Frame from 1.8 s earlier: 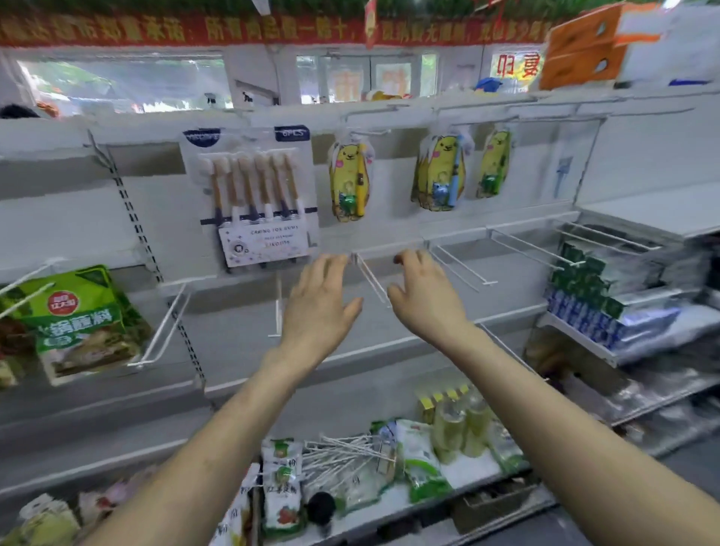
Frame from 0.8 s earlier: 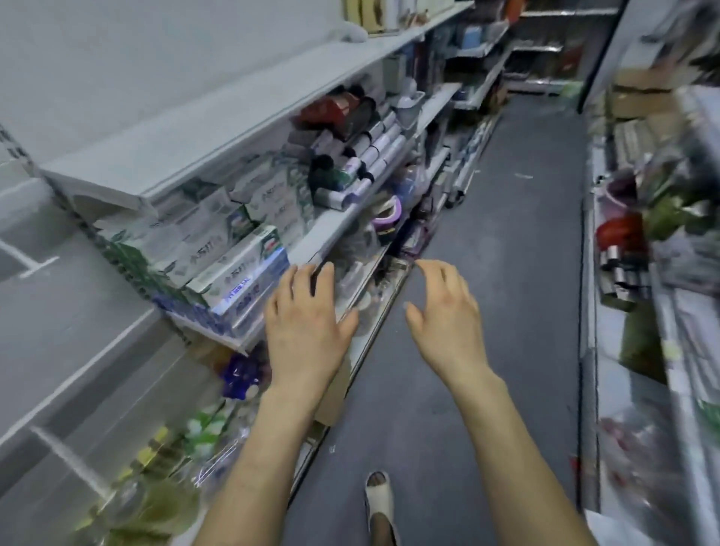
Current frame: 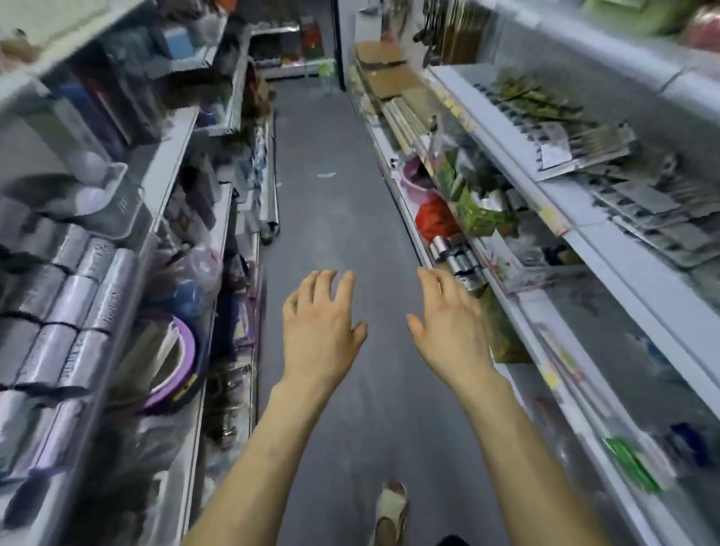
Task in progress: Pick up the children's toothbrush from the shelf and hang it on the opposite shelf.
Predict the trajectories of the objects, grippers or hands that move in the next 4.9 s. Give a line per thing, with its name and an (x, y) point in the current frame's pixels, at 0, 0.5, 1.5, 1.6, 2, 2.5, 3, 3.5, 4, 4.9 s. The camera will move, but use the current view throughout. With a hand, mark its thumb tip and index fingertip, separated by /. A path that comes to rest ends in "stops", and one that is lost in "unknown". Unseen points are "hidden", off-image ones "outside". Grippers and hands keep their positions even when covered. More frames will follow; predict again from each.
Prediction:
left hand: (362, 331)/(345, 281) (345, 188)/(340, 156) (404, 75)/(411, 59) (412, 72)/(419, 54) (427, 63)/(437, 51) (478, 77)/(485, 71) (507, 83)/(512, 69) (505, 89)/(516, 71) (502, 92)/(516, 77) (498, 86)/(506, 78)
right hand: (411, 317)/(426, 271) (373, 186)/(384, 155) (423, 87)/(442, 72) (431, 84)/(449, 73) (442, 70)/(459, 64) (493, 87)/(506, 85) (506, 93)/(522, 87) (503, 94)/(521, 85) (502, 97)/(518, 83) (496, 101)/(516, 89)

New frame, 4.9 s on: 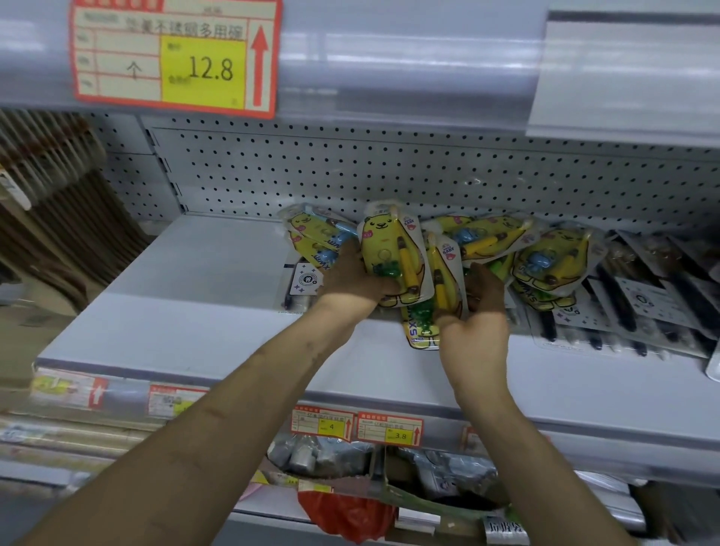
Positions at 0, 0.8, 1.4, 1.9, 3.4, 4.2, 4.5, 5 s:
yellow children's toothbrush pack with green charm: (395, 254) (402, 323) outside hidden hidden hidden hidden hidden
yellow children's toothbrush pack with green charm: (436, 287) (489, 380) outside hidden hidden hidden hidden hidden
left hand: (411, 287)/(376, 251) (377, 380)/(380, 319) outside unknown
right hand: (445, 318)/(463, 267) (533, 435)/(537, 382) outside unknown

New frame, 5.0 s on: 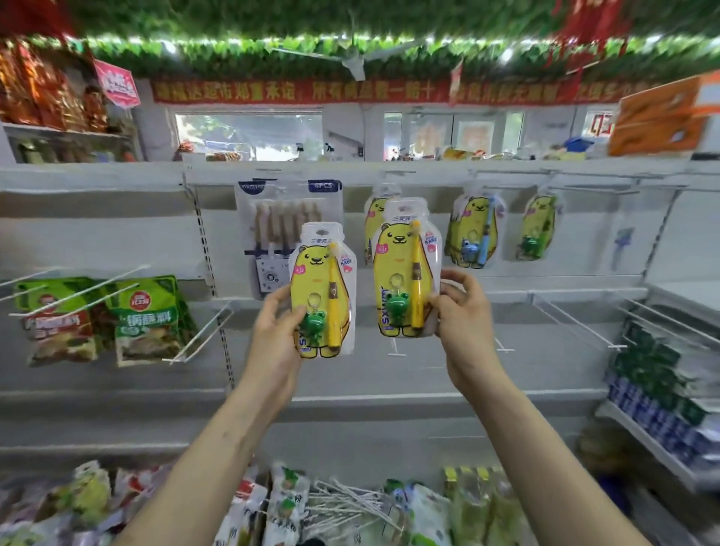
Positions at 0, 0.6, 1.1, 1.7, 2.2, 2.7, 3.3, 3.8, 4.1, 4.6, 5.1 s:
yellow children's toothbrush pack with green charm: (322, 292) (320, 270) (321, 262) (330, 267) (386, 254) (396, 250) (389, 234) (385, 225) (383, 227) (383, 227) hidden
yellow children's toothbrush pack with green charm: (406, 270) (396, 248) (389, 235) (384, 225) hidden hidden hidden hidden hidden hidden hidden
left hand: (303, 309)/(304, 289) (299, 287)/(302, 266) (304, 278)/(306, 258) (310, 284)/(312, 263) (358, 257)/(363, 251) (368, 245)/(375, 244) (367, 232)/(368, 233) (378, 248)/(367, 234) (398, 293)/(383, 268) (576, 468)/(554, 409) outside
right hand: (437, 296)/(437, 273) (426, 270)/(429, 251) (412, 256)/(408, 245) (408, 270)/(401, 269) (422, 248)/(414, 249) (433, 242)/(425, 244) (416, 229)/(411, 233) (413, 235)/(410, 239) (428, 283)/(426, 273) (608, 473)/(623, 441) outside

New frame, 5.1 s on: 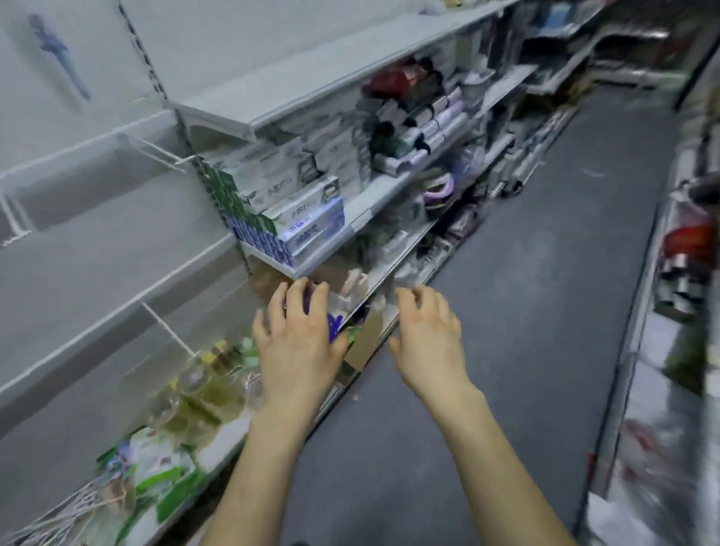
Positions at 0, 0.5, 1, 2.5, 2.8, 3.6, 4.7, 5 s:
left hand: (345, 337)/(322, 288) (504, 240)/(490, 213) (566, 175)/(563, 155) outside outside outside outside outside
right hand: (400, 338)/(401, 294) (534, 254)/(549, 226) (598, 187)/(613, 162) outside outside outside outside outside

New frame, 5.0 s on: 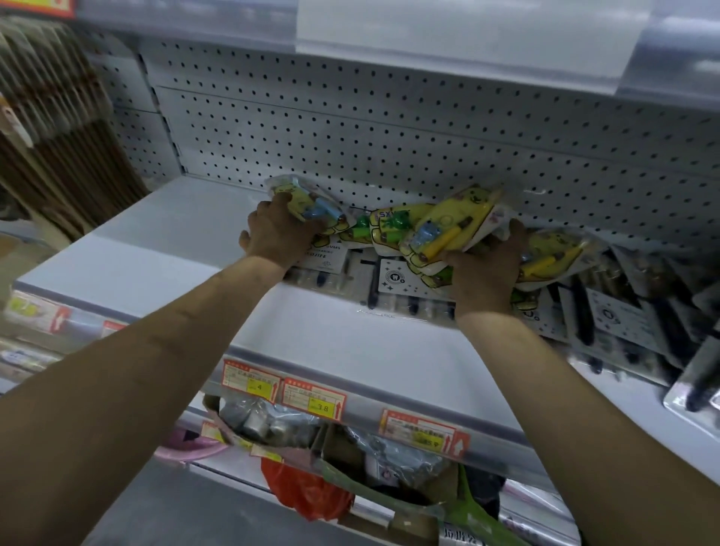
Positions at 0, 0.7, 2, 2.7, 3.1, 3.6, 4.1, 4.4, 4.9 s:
yellow children's toothbrush pack with blue charm: (452, 229) (442, 236) outside hidden hidden hidden hidden hidden hidden
blue children's toothbrush pack with blue charm: (312, 206) (310, 206) (576, 494) hidden hidden hidden hidden hidden hidden
left hand: (331, 219)/(294, 204) (320, 199)/(307, 212) (512, 541)/(512, 463) unknown
right hand: (440, 252)/(505, 221) (456, 277)/(458, 240) outside unknown

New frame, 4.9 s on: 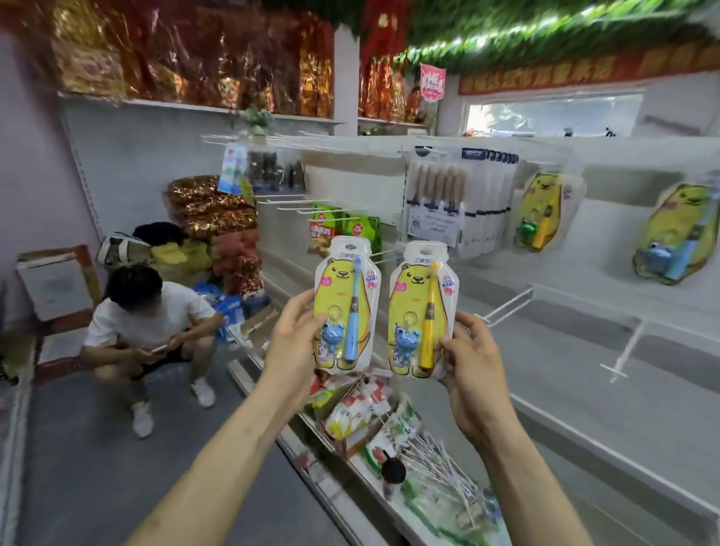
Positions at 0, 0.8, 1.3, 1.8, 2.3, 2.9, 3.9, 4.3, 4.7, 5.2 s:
yellow children's toothbrush pack with blue charm: (422, 312) (495, 238) (499, 217) (516, 213) (540, 209) (536, 199) stops
blue children's toothbrush pack with blue charm: (345, 306) (433, 226) (436, 215) (445, 211) (450, 215) (477, 233) (614, 264) (682, 240) (690, 242) (683, 228)
left hand: (324, 319)/(324, 296) (413, 234)/(418, 215) (418, 223)/(424, 205) (426, 220)/(431, 202) (431, 224)/(437, 206) (456, 240)/(463, 222) (573, 242)/(586, 249) (633, 217)/(648, 224) (639, 224)/(653, 232) (648, 222)/(653, 232)
right hand: (444, 342)/(443, 316) (508, 258)/(513, 243) (513, 231)/(520, 217) (533, 229)/(535, 216) (552, 238)/(555, 241) (509, 236)/(499, 239) (665, 275)/(649, 273) outside outside outside/(701, 247)

